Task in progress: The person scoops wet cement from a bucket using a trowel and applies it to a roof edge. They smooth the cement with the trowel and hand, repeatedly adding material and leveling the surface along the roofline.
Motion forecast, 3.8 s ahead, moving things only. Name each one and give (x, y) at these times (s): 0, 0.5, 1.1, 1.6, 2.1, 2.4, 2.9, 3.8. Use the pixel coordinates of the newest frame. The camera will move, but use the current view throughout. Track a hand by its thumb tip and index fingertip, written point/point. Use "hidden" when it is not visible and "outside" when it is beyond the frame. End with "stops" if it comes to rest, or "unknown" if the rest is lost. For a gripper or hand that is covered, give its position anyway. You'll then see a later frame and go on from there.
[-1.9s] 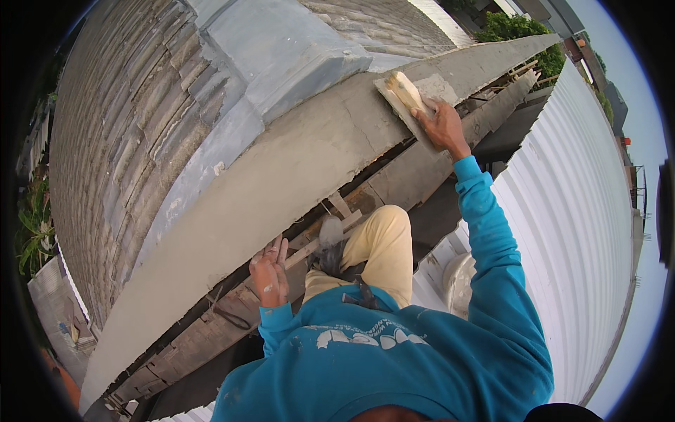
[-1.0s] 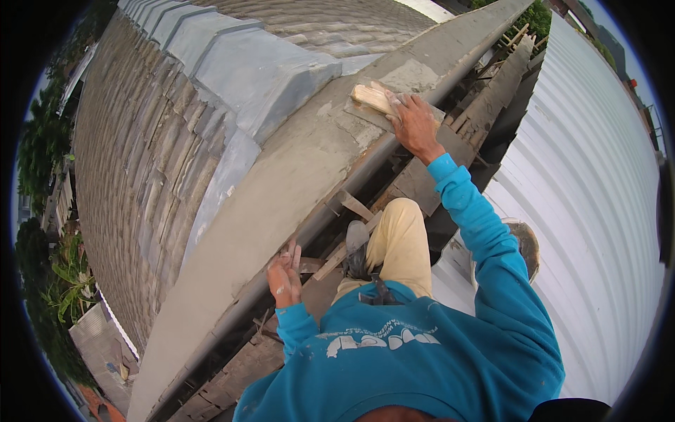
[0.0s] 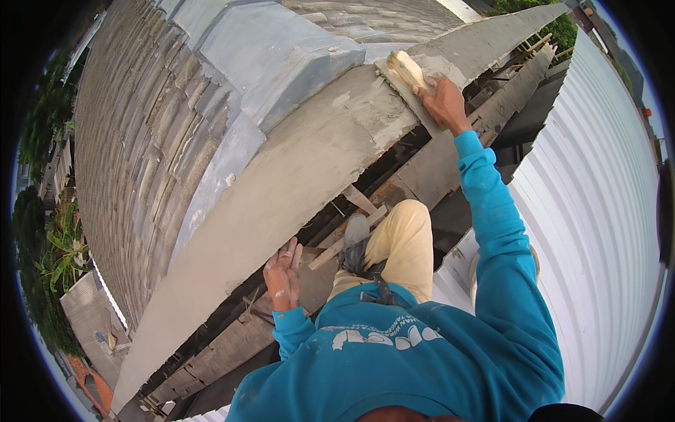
wooden plastering float: (415, 87) (346, 133) (355, 113) (397, 93) (289, 185) (340, 126) (328, 117) (350, 120)
left hand: (288, 257)/(280, 239) (294, 254)/(288, 240) (313, 70)/(289, 40) (331, 59)/(325, 30) (329, 56)/(325, 29) (327, 56)/(325, 29) (330, 69)/(319, 57) (330, 58)/(327, 34)
right hand: (415, 89)/(427, 80) (350, 138)/(358, 120) (358, 124)/(360, 98) (398, 99)/(408, 87) (297, 188)/(294, 162) (356, 126)/(334, 110) (345, 116)/(322, 103) (361, 125)/(335, 103)

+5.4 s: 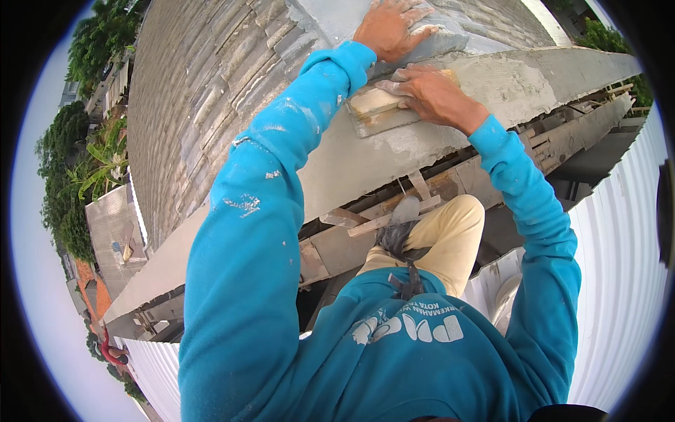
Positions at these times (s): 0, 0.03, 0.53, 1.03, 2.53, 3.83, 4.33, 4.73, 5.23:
wooden plastering float: (394, 101) (392, 106) (391, 118) (494, 87) (472, 99) (463, 116) (449, 107) (544, 72) (473, 96)
left hand: (424, 39)/(405, 33) (424, 40)/(406, 34) (421, 36)/(407, 28) (422, 33)/(412, 19) unknown
right hand: (406, 104)/(385, 88) (404, 108)/(384, 92) (394, 126)/(374, 105) (496, 89)/(491, 66) (474, 96)/(486, 78) (458, 115)/(476, 102) (447, 112)/(453, 92) (542, 72)/(550, 61) (472, 101)/(485, 92)

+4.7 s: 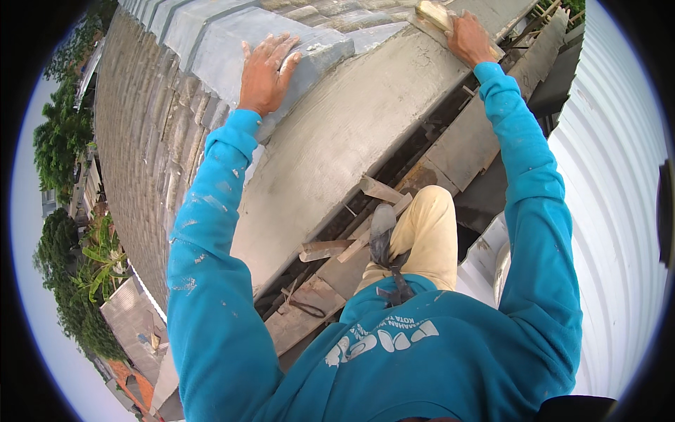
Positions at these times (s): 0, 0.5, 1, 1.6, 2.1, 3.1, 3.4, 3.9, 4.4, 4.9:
wooden plastering float: (450, 31) (381, 95) (278, 269) (293, 205) (406, 80) (276, 223) (311, 168) (377, 135) (358, 147) (354, 138)
right hand: (448, 31)/(451, 16) (381, 100)/(392, 84) (268, 262)/(261, 246) (296, 211)/(289, 188) (399, 81)/(406, 61) (270, 225)/(276, 203) (301, 169)/(311, 139) (372, 142)/(377, 114) (358, 150)/(359, 121) (351, 137)/(351, 111)

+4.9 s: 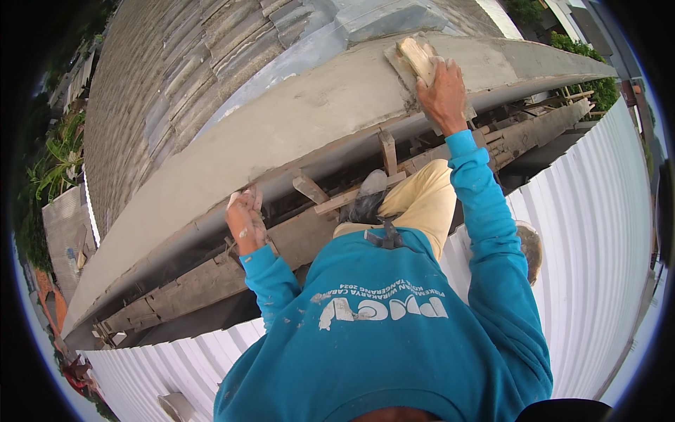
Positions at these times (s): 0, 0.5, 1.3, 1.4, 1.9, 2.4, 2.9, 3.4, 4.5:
wooden plastering float: (426, 80) (412, 85) (420, 85) (419, 84) (430, 60) (437, 62) (411, 81) (458, 60) (436, 74)
right hand: (424, 78)/(436, 60) (404, 87)/(415, 67) (413, 88)/(426, 65) (412, 85)/(423, 69) (424, 61)/(434, 46) (431, 61)/(436, 47) (404, 81)/(413, 66) (446, 61)/(455, 43) (432, 67)/(439, 62)

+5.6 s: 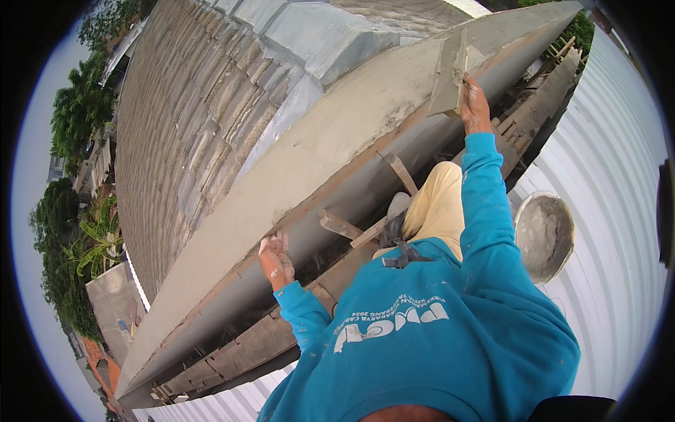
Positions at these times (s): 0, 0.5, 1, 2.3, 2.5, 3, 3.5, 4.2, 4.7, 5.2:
wooden plastering float: (449, 74) (486, 69) (475, 50) (472, 51) (429, 66) (278, 188) (328, 155) (408, 142) (483, 116) (477, 80)
left hand: (274, 242)/(274, 234) (273, 245)/(272, 236) (273, 247)/(273, 237) (276, 245)/(272, 236) (277, 246)/(271, 235) (286, 243)/(274, 230) (310, 232)/(315, 218) (300, 227)/(299, 222) (277, 225)/(278, 222) (279, 229)/(280, 228)
right hand: (463, 70)/(454, 66) (497, 69)/(487, 63) (473, 46)/(481, 37) (470, 48)/(477, 44) (429, 65)/(437, 55) (278, 192)/(278, 172) (332, 145)/(324, 134) (426, 149)/(409, 141) (495, 122)/(486, 108) (472, 82)/(486, 74)

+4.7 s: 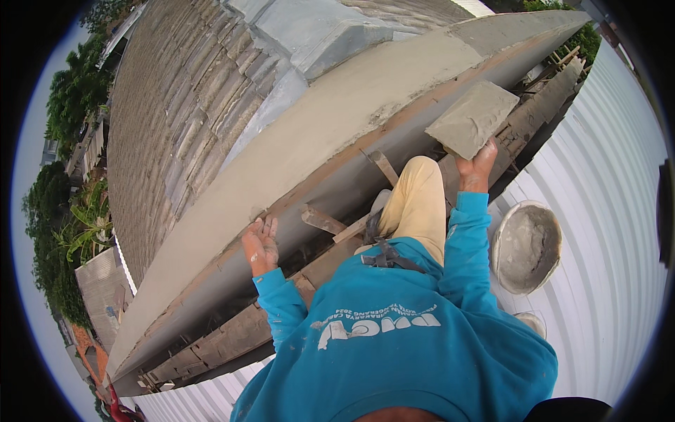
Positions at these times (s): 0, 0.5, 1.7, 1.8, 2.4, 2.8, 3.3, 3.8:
wooden plastering float: (472, 119) (469, 81) (476, 44) (473, 45) (458, 50) (424, 60) (494, 73) (485, 44)
left hand: (256, 220)/(258, 217) (258, 225)/(258, 223) (257, 242)/(258, 235) (256, 242)/(258, 235) (259, 244)/(259, 235) (271, 195)/(274, 199) (359, 20)/(340, 11) (366, 24)/(348, 18)
right hand: (485, 126)/(476, 111) (463, 84)/(479, 76) (478, 41)/(486, 34) (475, 40)/(484, 36) (452, 42)/(468, 47) (423, 57)/(440, 61) (493, 63)/(492, 65) (485, 42)/(486, 31)

